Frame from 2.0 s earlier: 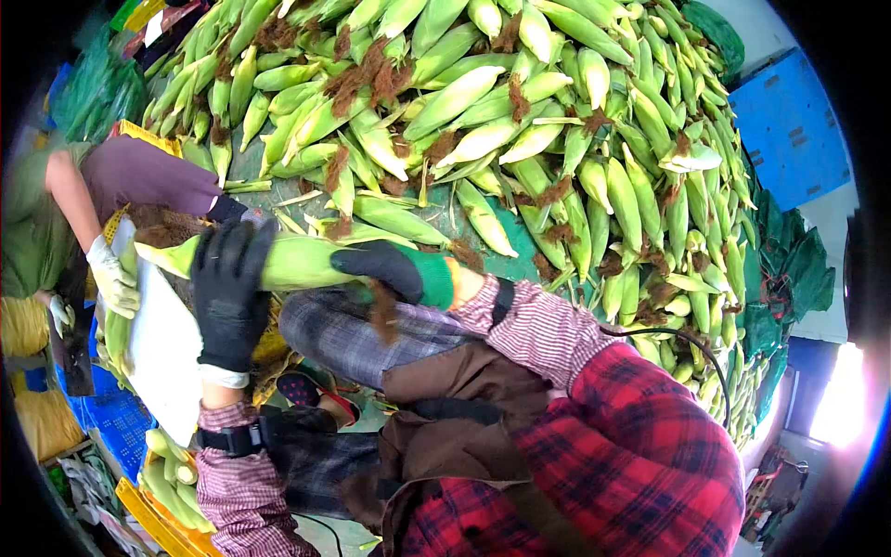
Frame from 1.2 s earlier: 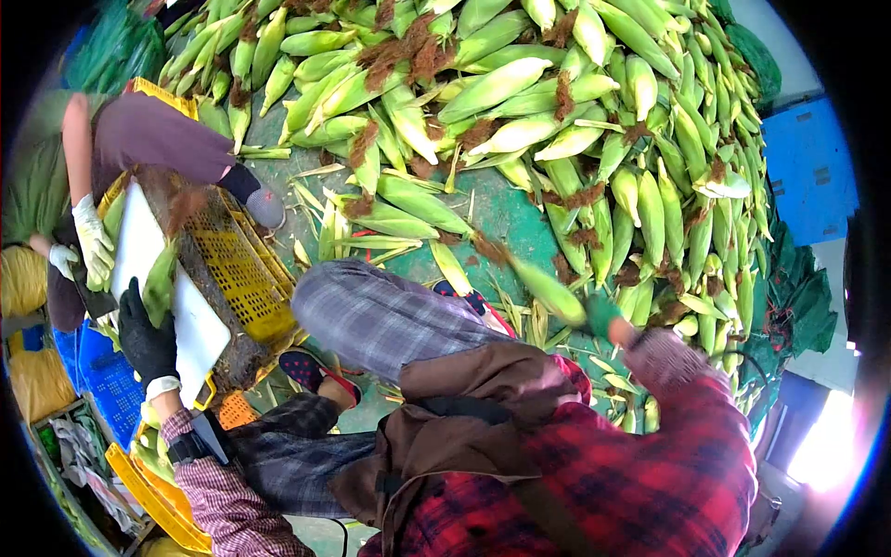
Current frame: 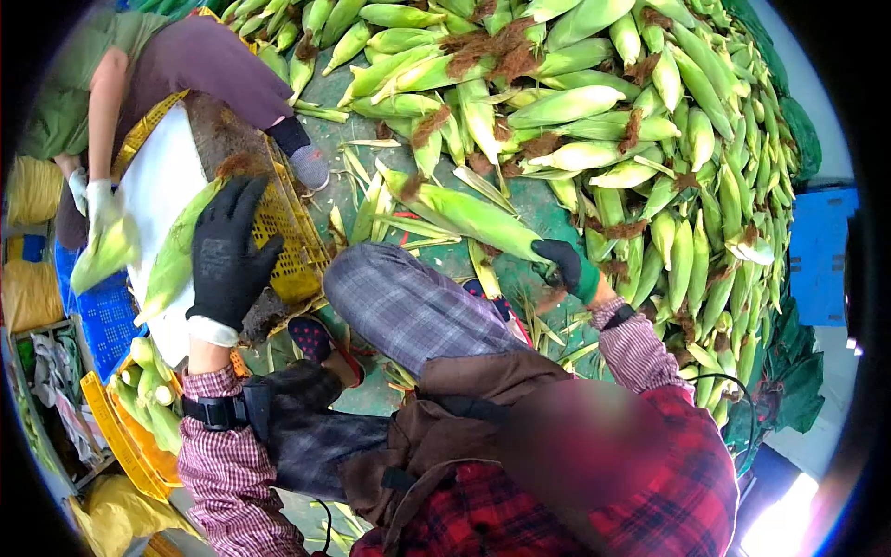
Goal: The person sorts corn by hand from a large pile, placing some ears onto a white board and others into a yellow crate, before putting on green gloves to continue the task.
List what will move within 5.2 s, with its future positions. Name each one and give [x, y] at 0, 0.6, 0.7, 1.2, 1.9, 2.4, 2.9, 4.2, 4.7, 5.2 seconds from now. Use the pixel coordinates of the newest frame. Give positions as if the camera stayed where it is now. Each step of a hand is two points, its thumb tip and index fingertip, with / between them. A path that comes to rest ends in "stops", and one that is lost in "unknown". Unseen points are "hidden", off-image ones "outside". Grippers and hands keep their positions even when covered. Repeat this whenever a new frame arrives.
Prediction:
long green corn ear: [473, 219] [270, 195] [241, 203] [203, 209] [129, 218] [129, 218] [129, 218] hidden hidden hidden
green corn ear with brown silk: [473, 201] [473, 201] [426, 204] [414, 205] [261, 218] [185, 222] [156, 304] hidden hidden hidden
slim green corn ear: [394, 106] [394, 106] [394, 106] [394, 106] [394, 106] [380, 115] [612, 128] hidden hidden hidden
green corn ear with brown silk: hidden hidden hidden hidden hidden hidden [385, 145] [423, 135] [244, 181] [179, 240]
left hand: [271, 240]/[261, 180] [234, 247]/[219, 192] [215, 268]/[192, 215] [190, 269]/[163, 223] [228, 263]/[218, 211] [194, 267]/[160, 221] [227, 231]/[205, 186] [272, 213]/[257, 161] [274, 205]/[264, 135] [184, 282]/[151, 243]
right hand: [537, 248]/[525, 244] [454, 195]/[455, 180] [457, 220]/[466, 203] [452, 238]/[459, 222] [403, 169]/[408, 137] [401, 134]/[414, 117] [661, 245]/[667, 218] [455, 163]/[449, 167] [372, 170]/[340, 150] [459, 113]/[490, 85]

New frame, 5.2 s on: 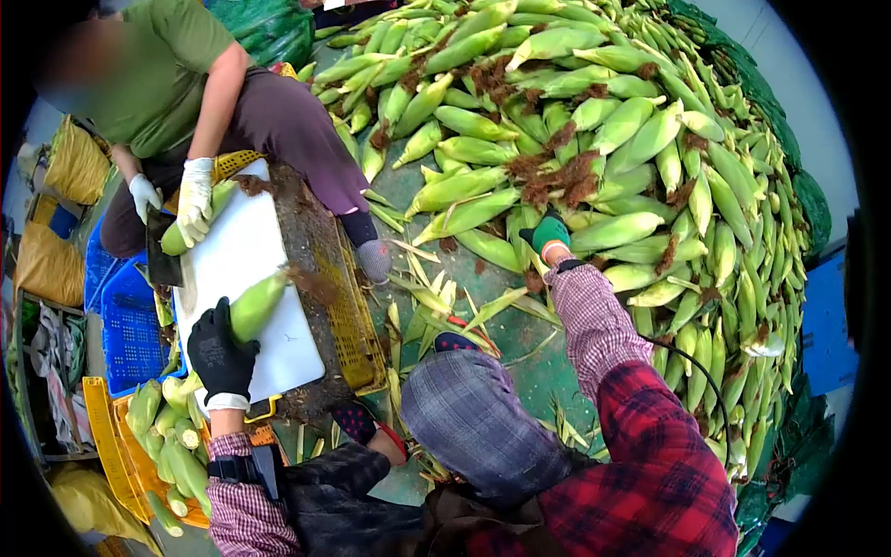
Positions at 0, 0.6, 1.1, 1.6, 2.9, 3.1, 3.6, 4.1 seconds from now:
green corn ear with brown silk: [255, 306] [210, 280] [210, 280] [210, 280] [210, 280] [210, 280] hidden hidden
large green corn ear: [522, 237] [528, 224] [329, 225] [304, 265] [216, 346] [227, 341] [211, 343] [198, 308]
pale yellow-green corn ear: hidden [601, 275] [601, 275] [568, 273] [534, 325] hidden hidden hidden
left hand: [249, 346]/[223, 300] [411, 303]/[390, 247] [327, 310]/[304, 267] [295, 338]/[266, 292] [286, 347]/[253, 305] [248, 331]/[243, 310] [218, 344]/[216, 314] [306, 355]/[298, 316]
right hand: [521, 231]/[549, 206] [546, 257]/[506, 226] [527, 278]/[519, 278] [536, 296]/[536, 287] [579, 247]/[565, 237] [618, 318]/[612, 313] [568, 362]/[565, 349] [494, 194]/[488, 179]

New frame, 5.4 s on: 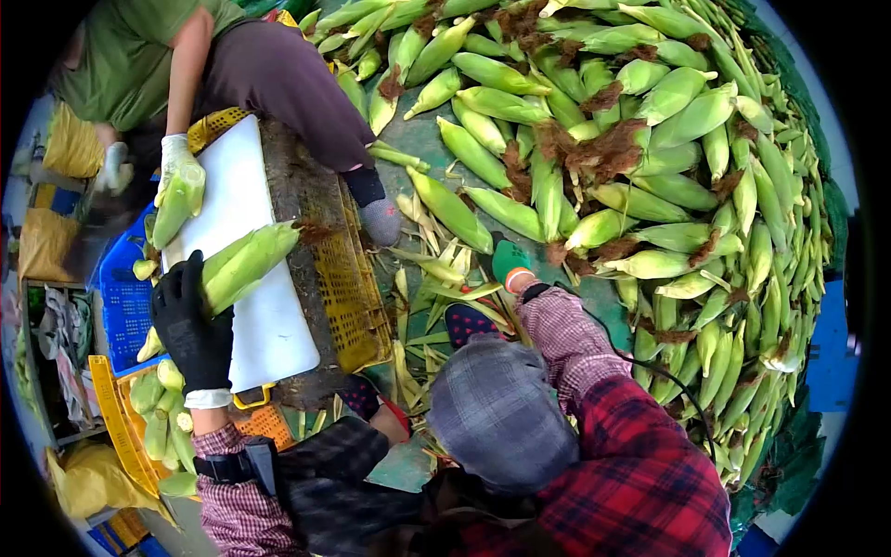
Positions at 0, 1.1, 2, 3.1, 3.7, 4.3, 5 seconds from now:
green corn ear with long stem: [239, 272] [132, 238] hidden hidden hidden hidden hidden
green corn ear with brown silk: hidden hidden hidden hidden [627, 258] [366, 275] [130, 221]
long light green corn ear: hidden hidden hidden [669, 137] [683, 217] [331, 172] [231, 331]
left hand: [217, 309]/[197, 254] [383, 251]/[377, 184] [453, 281]/[500, 217] [308, 281]/[292, 199] [483, 308]/[509, 227] [350, 355]/[321, 246] [228, 343]/[205, 296]
right hand: [482, 255]/[491, 239] [732, 197]/[726, 184] [559, 227]/[530, 197] [661, 192]/[680, 166] [685, 301]/[646, 268] [554, 256]/[519, 212] [451, 170]/[444, 164]

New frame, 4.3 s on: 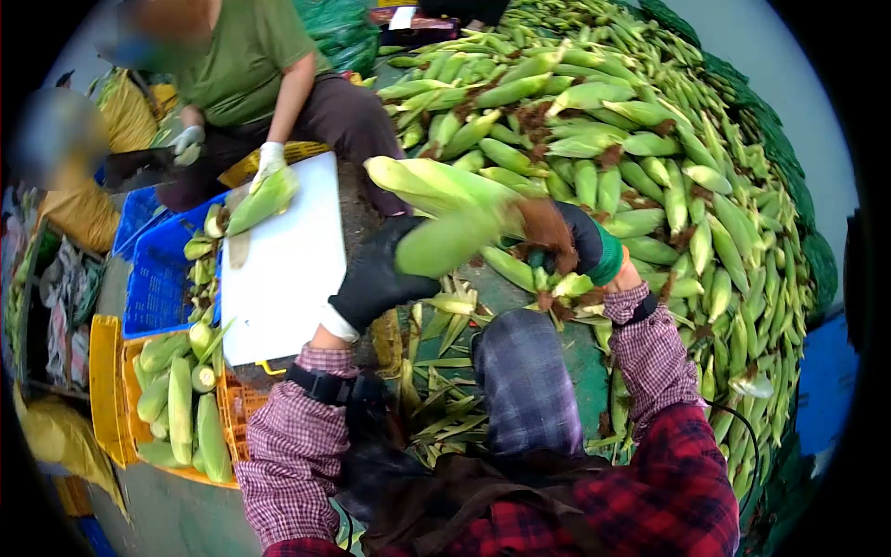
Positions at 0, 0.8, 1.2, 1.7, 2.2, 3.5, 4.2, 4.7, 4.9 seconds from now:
green corn ear with brown silk: [448, 240] [299, 177] [299, 177] [299, 177] hidden hidden hidden hidden hidden
long light green corn ear: [443, 188] [327, 279] [336, 200] stops
green corn ear with brown silk: hidden hidden hidden [594, 199] [438, 254] [323, 211] stops
green corn ear with brown silk: hidden hidden hidden [621, 199] [466, 241] [273, 274] stops
plump green corn ear: hidden hidden hidden hidden hidden [619, 230] [498, 241] [344, 283] [320, 281]
light green corn ear: hidden hidden hidden hidden hidden [575, 215] [575, 215] [575, 215] [555, 246]
left hand: [433, 279]/[428, 222] [300, 302]/[297, 260] [342, 264]/[341, 224] [392, 265]/[396, 229] [450, 304]/[484, 249] [385, 269]/[391, 232] [477, 295]/[475, 239] [311, 320]/[317, 274] [288, 309]/[291, 264]
right hand: [538, 248]/[521, 228] [478, 218]/[474, 214] [580, 193]/[616, 172] [598, 226]/[626, 210] [509, 294]/[490, 237] [636, 215]/[644, 228] [540, 250]/[533, 221] [607, 222]/[607, 208] [585, 260]/[592, 236]

